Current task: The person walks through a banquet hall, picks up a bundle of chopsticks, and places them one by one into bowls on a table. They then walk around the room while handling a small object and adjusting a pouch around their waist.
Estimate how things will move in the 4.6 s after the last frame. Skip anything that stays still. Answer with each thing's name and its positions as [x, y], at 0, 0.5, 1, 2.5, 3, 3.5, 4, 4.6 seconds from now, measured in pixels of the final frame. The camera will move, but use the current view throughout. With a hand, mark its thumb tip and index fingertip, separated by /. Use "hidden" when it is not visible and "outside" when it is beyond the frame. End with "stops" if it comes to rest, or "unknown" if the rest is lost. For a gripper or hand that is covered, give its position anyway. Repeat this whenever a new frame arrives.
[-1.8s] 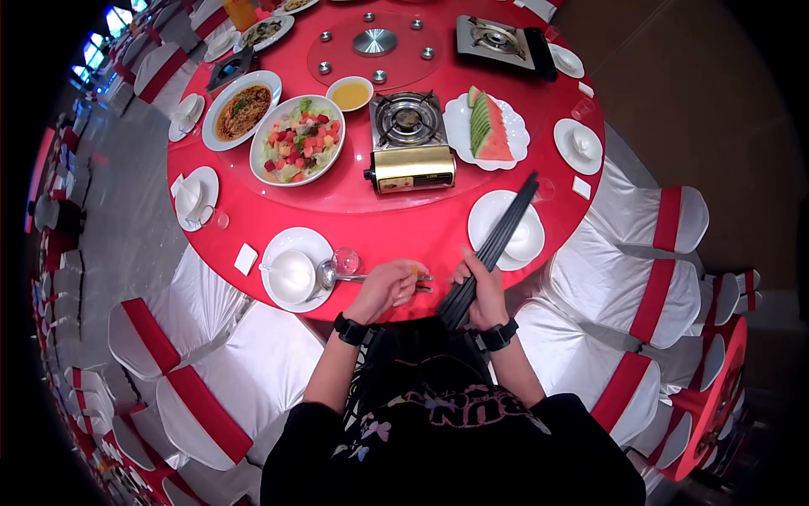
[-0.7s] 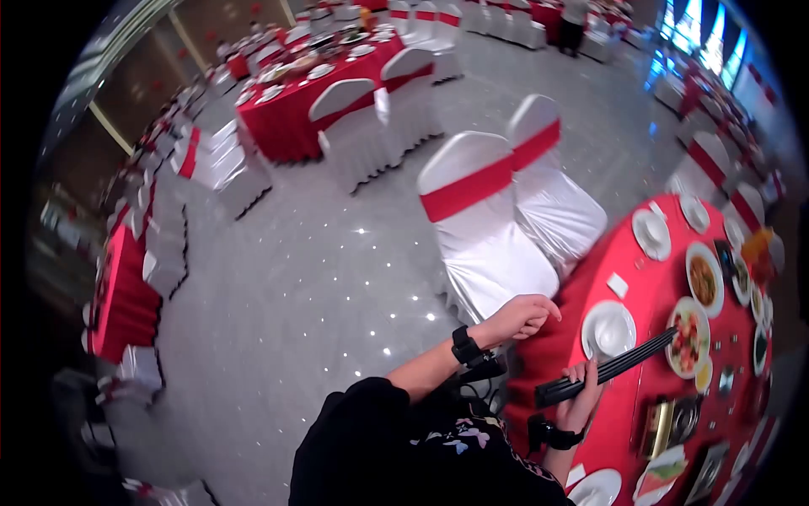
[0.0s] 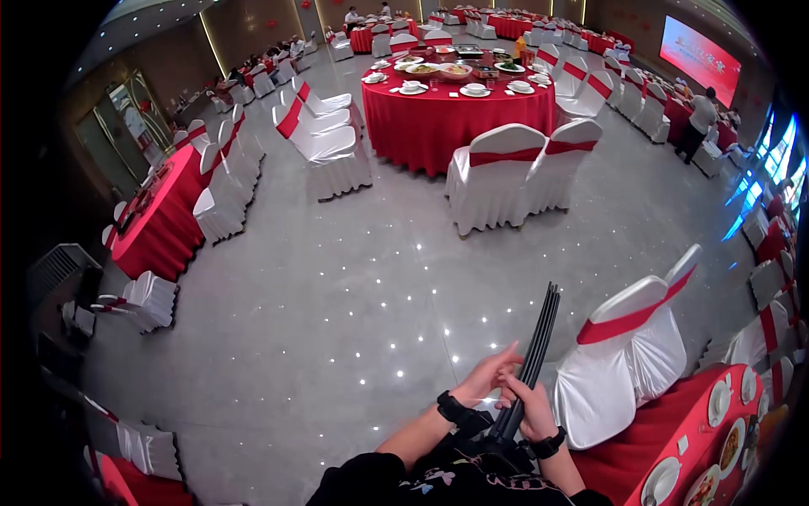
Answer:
bundle of black chopsticks: [532, 363] [510, 262] [572, 243] outside hidden hidden hidden outside
left hand: [507, 344]/[524, 363] [519, 257]/[517, 271] [578, 252]/[572, 258] outside unknown
right hand: [511, 376]/[511, 383] [495, 278]/[496, 279] [553, 248]/[547, 253] outside unknown

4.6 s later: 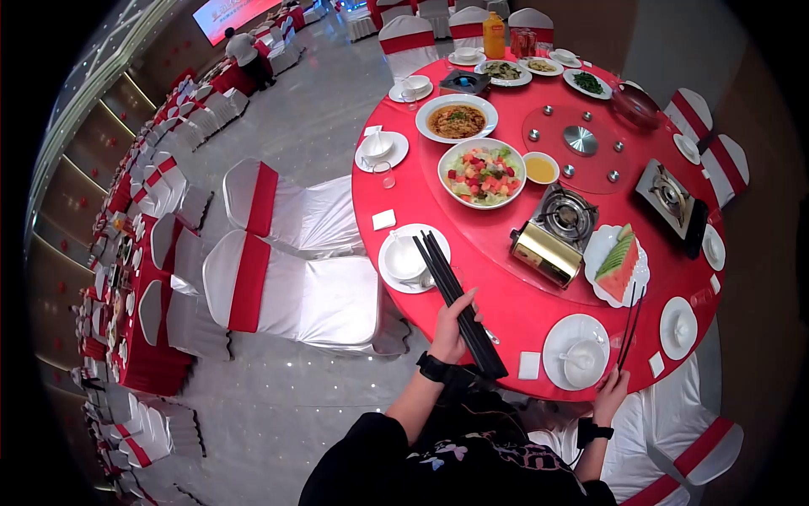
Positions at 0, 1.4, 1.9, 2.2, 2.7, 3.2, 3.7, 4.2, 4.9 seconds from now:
bundle of black chopsticks: [460, 304] [494, 329] [498, 330] [511, 333] [513, 314] [378, 281] [312, 274] [363, 278] [349, 284]
pair of black chopsticks: [628, 329] [595, 347] [594, 342] [594, 343] [585, 358] stops
left hand: [469, 292]/[473, 293] [496, 311]/[497, 317] [502, 312]/[502, 318] [519, 321]/[520, 322] [529, 314]/[525, 317] [404, 284]/[406, 292] [340, 266]/[348, 281] [388, 300]/[380, 303] [365, 300]/[354, 299]
right hand: [616, 367]/[610, 377] [591, 376]/[592, 379] [587, 373]/[598, 367] [586, 371]/[597, 365] [615, 340]/[612, 348] [447, 336]/[449, 321] [371, 349]/[366, 338] [365, 366]/[345, 363] [424, 361]/[413, 361]

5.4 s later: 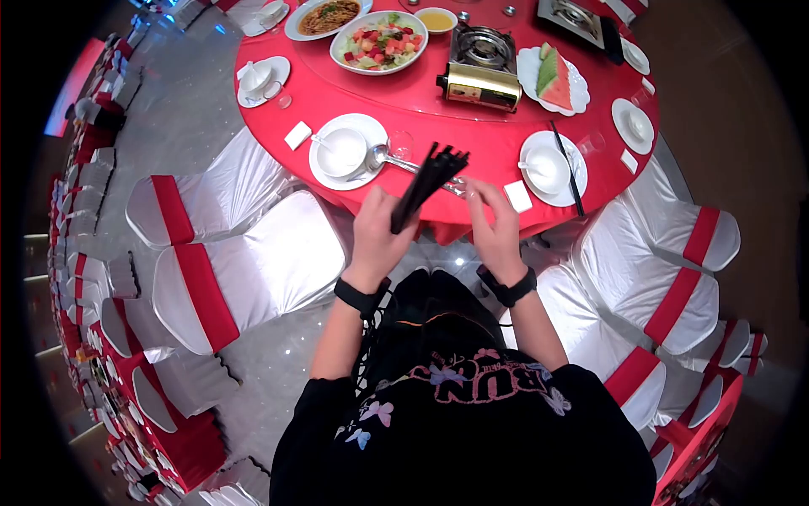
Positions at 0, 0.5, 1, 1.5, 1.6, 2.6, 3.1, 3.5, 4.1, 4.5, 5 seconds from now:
bundle of black chopsticks: [421, 190] [366, 202] [336, 215] [276, 207] [265, 203] [272, 197] [282, 166] [276, 161] [252, 170] stops
pair of black chopsticks: hidden hidden hidden hidden hidden [353, 146] [375, 125] [368, 134] [358, 146] [357, 148] [349, 144]
left hand: [414, 213]/[402, 206] [378, 180]/[384, 182] [352, 200]/[357, 207] [288, 197]/[296, 202] [277, 195]/[284, 202] [284, 189]/[285, 195] [293, 165]/[295, 168] [286, 159]/[289, 161] [261, 169]/[264, 173] [260, 170]/[263, 173] [258, 171]/[257, 177]
right hand: [472, 193]/[468, 180] [399, 253]/[396, 238] [364, 254]/[369, 241] [303, 238]/[320, 237] [289, 235]/[307, 235] [344, 198]/[344, 204] [355, 169]/[360, 166] [347, 181]/[350, 184] [343, 182]/[353, 186] [344, 182]/[352, 185] [337, 177]/[348, 179]

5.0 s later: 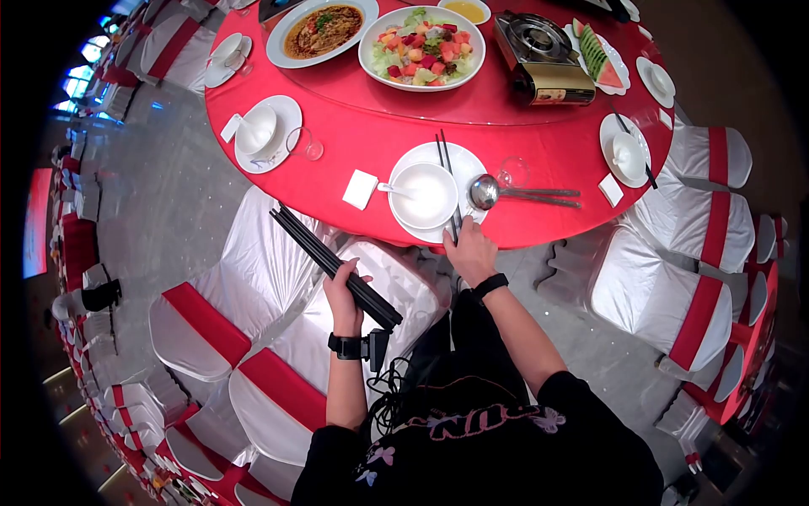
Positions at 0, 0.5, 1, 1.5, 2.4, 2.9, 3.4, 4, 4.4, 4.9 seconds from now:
bundle of black chopsticks: [335, 267] [333, 267] [331, 269] [339, 284] [264, 492] [215, 469] [130, 381] [113, 260] [123, 237] [133, 217]
pair of black chopsticks: [449, 186] [453, 181] [455, 182] [462, 198] stops
pair of black chopsticks: hidden hidden hidden hidden hidden hidden [122, 362] [168, 236] [270, 155] [287, 134]
left hand: [350, 260]/[351, 267] [350, 261]/[350, 268] [348, 263]/[348, 271] [350, 276]/[358, 275] [259, 487]/[266, 487] [211, 467]/[220, 467] [127, 377]/[134, 378] [114, 254]/[116, 257] [127, 230]/[127, 236] [137, 214]/[138, 217]
right hand: [452, 231]/[466, 229] [453, 224]/[464, 226] [454, 225]/[467, 227] [476, 285]/[472, 281] [285, 495]/[293, 490] [232, 479]/[240, 476] [142, 395]/[145, 393] [165, 271]/[167, 272] [256, 181]/[252, 188] [266, 171]/[277, 158]

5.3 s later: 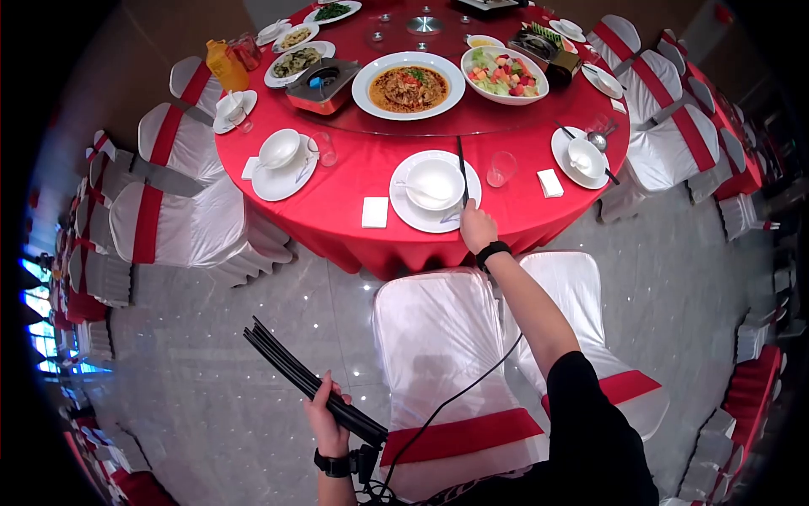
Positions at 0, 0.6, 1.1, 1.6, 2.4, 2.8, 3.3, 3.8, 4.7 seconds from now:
bundle of black chopsticks: [312, 386] [311, 387] [311, 387] [309, 388] [284, 404] [197, 420] [135, 379] [154, 227] [177, 155]
pair of black chopsticks: [463, 175] [459, 181] [458, 181] [458, 181] [466, 200] stops
pair of black chopsticks: hidden hidden hidden hidden hidden hidden hidden [153, 189] [306, 170]
left hand: [325, 377]/[329, 379] [323, 377]/[327, 384] [324, 378]/[327, 383] [321, 379]/[324, 386] [290, 393]/[297, 394] [201, 413]/[208, 424] [133, 367]/[142, 368] [158, 210]/[160, 219] [183, 145]/[180, 154]
right hand: [469, 215]/[472, 210] [468, 222]/[471, 217] [467, 220]/[470, 216] [463, 219]/[469, 215] [486, 347]/[485, 339] [226, 449]/[232, 447] [148, 397]/[156, 394] [159, 234]/[165, 235] [289, 202]/[294, 211]

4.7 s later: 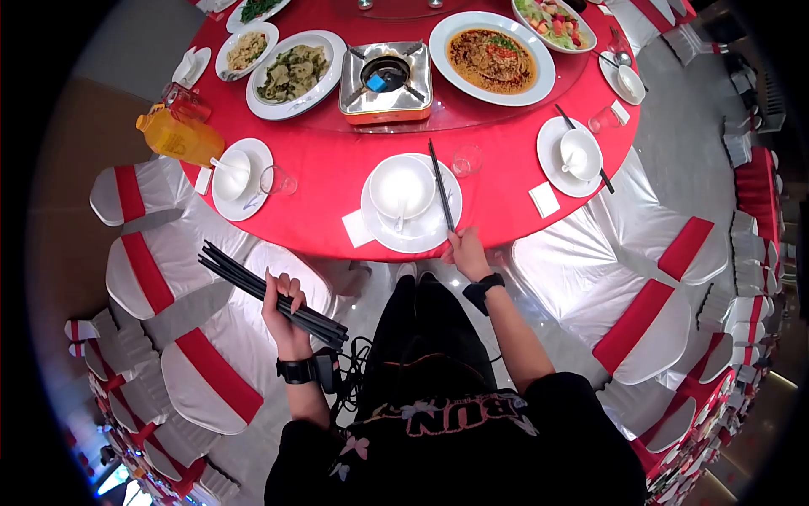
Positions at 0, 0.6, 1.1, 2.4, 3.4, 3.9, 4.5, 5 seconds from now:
bundle of black chopsticks: [272, 296] [274, 287] [272, 290] [220, 407] [211, 499] [140, 430] [101, 353] [100, 291]
pair of black chopsticks: [442, 190] [439, 186] [438, 187] [438, 218] stops
pair of black chopsticks: hidden hidden hidden hidden hidden hidden [87, 343] [150, 285]
left hand: [266, 277]/[276, 290] [271, 265]/[281, 277] [269, 267]/[280, 286] [206, 389]/[221, 402] [203, 489]/[211, 494] [139, 424]/[143, 425] [93, 340]/[99, 349] [96, 281]/[99, 284]
right hand: [448, 234]/[455, 239] [444, 233]/[449, 231] [447, 233]/[450, 232] [342, 427]/[346, 411] outside/[239, 500] [158, 447]/[160, 444] [105, 374]/[112, 376] [160, 308]/[163, 313]

